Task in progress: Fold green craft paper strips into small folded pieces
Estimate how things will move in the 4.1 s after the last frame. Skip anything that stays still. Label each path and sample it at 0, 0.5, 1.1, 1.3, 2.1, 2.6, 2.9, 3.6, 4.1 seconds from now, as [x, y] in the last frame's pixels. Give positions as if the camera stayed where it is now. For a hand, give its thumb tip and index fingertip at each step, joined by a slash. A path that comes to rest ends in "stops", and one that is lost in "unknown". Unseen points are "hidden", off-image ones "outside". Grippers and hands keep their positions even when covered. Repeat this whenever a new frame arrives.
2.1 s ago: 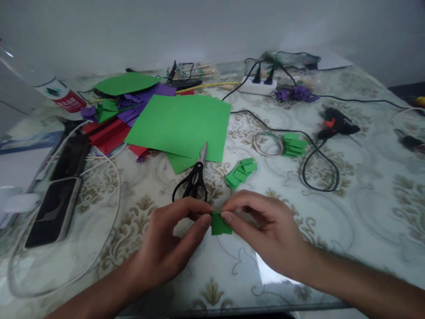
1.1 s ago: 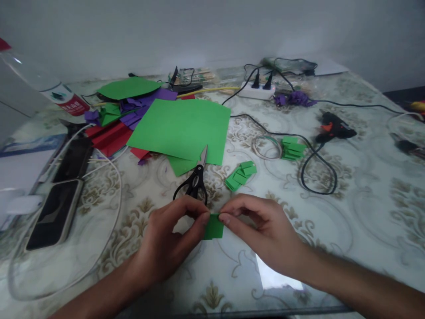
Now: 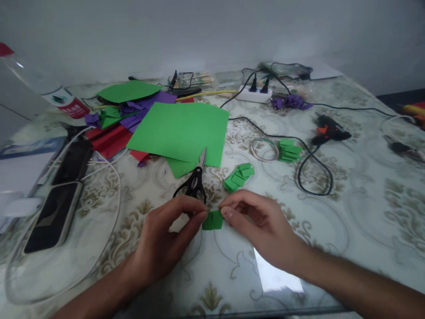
green folded paper strip: [212, 220] [215, 209] [218, 205] [223, 205] [226, 197] [218, 215] [214, 219] [213, 215] [213, 229]
left hand: [202, 213]/[206, 214] [199, 212]/[206, 209] [205, 216]/[202, 198] [205, 217]/[203, 203] [201, 218]/[204, 199] [208, 220]/[214, 211] [209, 219]/[210, 211] [209, 216]/[205, 200] [205, 215]/[210, 211]
right hand: [221, 209]/[220, 209] [222, 204]/[221, 190] [224, 210]/[229, 184] [227, 208]/[231, 185] [235, 191]/[240, 177] [221, 215]/[226, 200] [217, 220]/[218, 206] [218, 217]/[219, 210] [220, 217]/[220, 213]

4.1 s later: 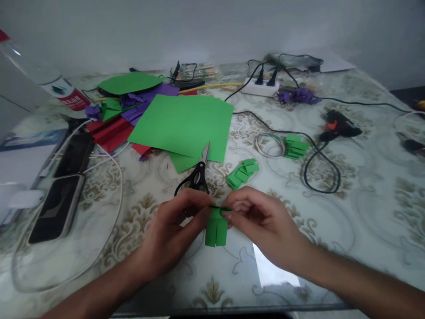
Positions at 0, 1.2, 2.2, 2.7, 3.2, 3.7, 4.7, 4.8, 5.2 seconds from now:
green folded paper strip: [216, 225] [220, 215] [220, 230] [218, 224] [219, 221] [218, 222] stops
left hand: [209, 211]/[214, 206] [213, 215]/[214, 209] [209, 220]/[221, 217] [209, 220]/[211, 211] [216, 213]/[215, 211] [215, 213]/[215, 213] stops

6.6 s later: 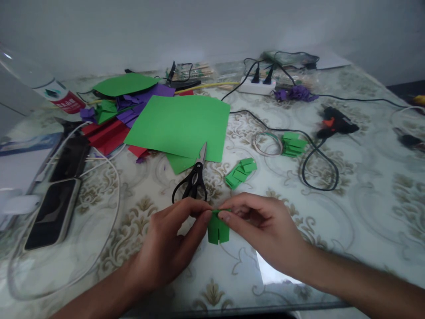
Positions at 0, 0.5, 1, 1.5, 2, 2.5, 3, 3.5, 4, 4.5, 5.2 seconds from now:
green folded paper strip: [218, 226] [216, 226] [215, 224] [216, 226] [216, 222] [217, 230] [216, 222] [220, 230] [214, 215] [214, 211] [214, 200]
left hand: [207, 213]/[212, 214] [205, 214]/[209, 218] [207, 214]/[211, 217] [207, 215]/[211, 218] [204, 212]/[207, 217] [208, 218]/[212, 225] [201, 212]/[203, 218] [205, 217]/[208, 223] [201, 211]/[204, 214] [198, 211]/[201, 211] [210, 220]/[212, 214]
right hand: [219, 215]/[217, 213] [220, 212]/[218, 214] [219, 216]/[218, 216] [220, 215]/[219, 218] [223, 212]/[222, 215] [222, 222]/[219, 226] [223, 212]/[221, 216] [218, 218]/[218, 221] [220, 210]/[220, 213] [217, 212]/[211, 202] [219, 217]/[218, 213]

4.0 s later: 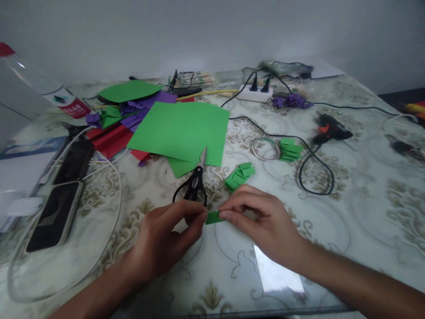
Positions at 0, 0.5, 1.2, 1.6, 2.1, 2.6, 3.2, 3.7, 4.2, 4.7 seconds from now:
green folded paper strip: [214, 217] [214, 213] [214, 203] [213, 206] [216, 217] [221, 218] [217, 216] [221, 217] [223, 213] [216, 210]
left hand: [201, 214]/[204, 217] [198, 213]/[201, 213] [210, 222]/[212, 216] [206, 220]/[206, 218] [203, 221]/[197, 216] [199, 220]/[212, 224] [207, 221]/[205, 205] [209, 225]/[209, 204] [207, 219]/[209, 206] [204, 216]/[208, 200]
right hand: [219, 213]/[219, 216] [217, 214]/[211, 205] [218, 220]/[217, 215] [218, 222]/[226, 197] [216, 221]/[219, 217] [217, 242]/[212, 207] [217, 218]/[217, 209] [217, 222]/[218, 209] [218, 221]/[218, 206] [219, 215]/[223, 210]

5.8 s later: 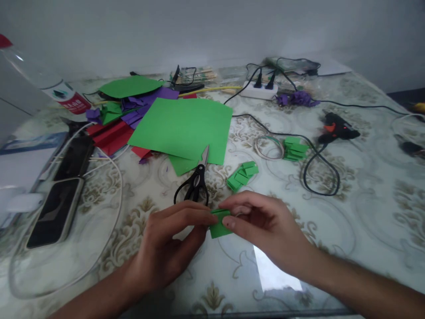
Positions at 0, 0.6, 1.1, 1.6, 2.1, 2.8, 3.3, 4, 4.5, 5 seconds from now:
left hand: [203, 224]/[219, 225] [212, 220]/[213, 214] [210, 219]/[212, 217] [212, 215]/[212, 214] [212, 216]/[212, 215] [210, 220]/[212, 218] [210, 224]/[212, 223] [208, 220]/[212, 217] [211, 219]/[215, 213] [214, 218]/[215, 218]

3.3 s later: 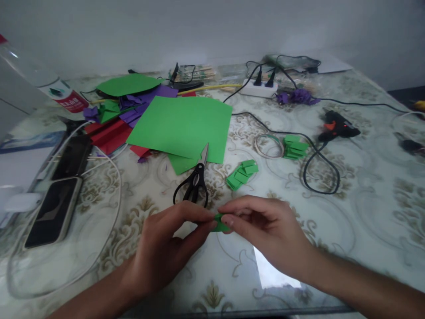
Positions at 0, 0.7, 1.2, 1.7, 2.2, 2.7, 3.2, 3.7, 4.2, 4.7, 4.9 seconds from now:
left hand: [209, 223]/[212, 222] [208, 219]/[212, 216] [211, 218]/[215, 212] [213, 217]/[214, 217] [212, 218]/[216, 220] [211, 219]/[218, 218] [211, 220]/[217, 220] [209, 218]/[213, 219] [210, 219]/[214, 221] [212, 221]/[216, 224] [213, 223]/[217, 225]
right hand: [221, 219]/[217, 213] [218, 224]/[218, 212] [220, 222]/[220, 212] [220, 222]/[217, 216] [221, 220]/[218, 218] [221, 218]/[218, 216] [221, 217]/[218, 217] [220, 219]/[219, 218] [221, 218]/[219, 219] [224, 223]/[223, 225] [224, 223]/[223, 227]

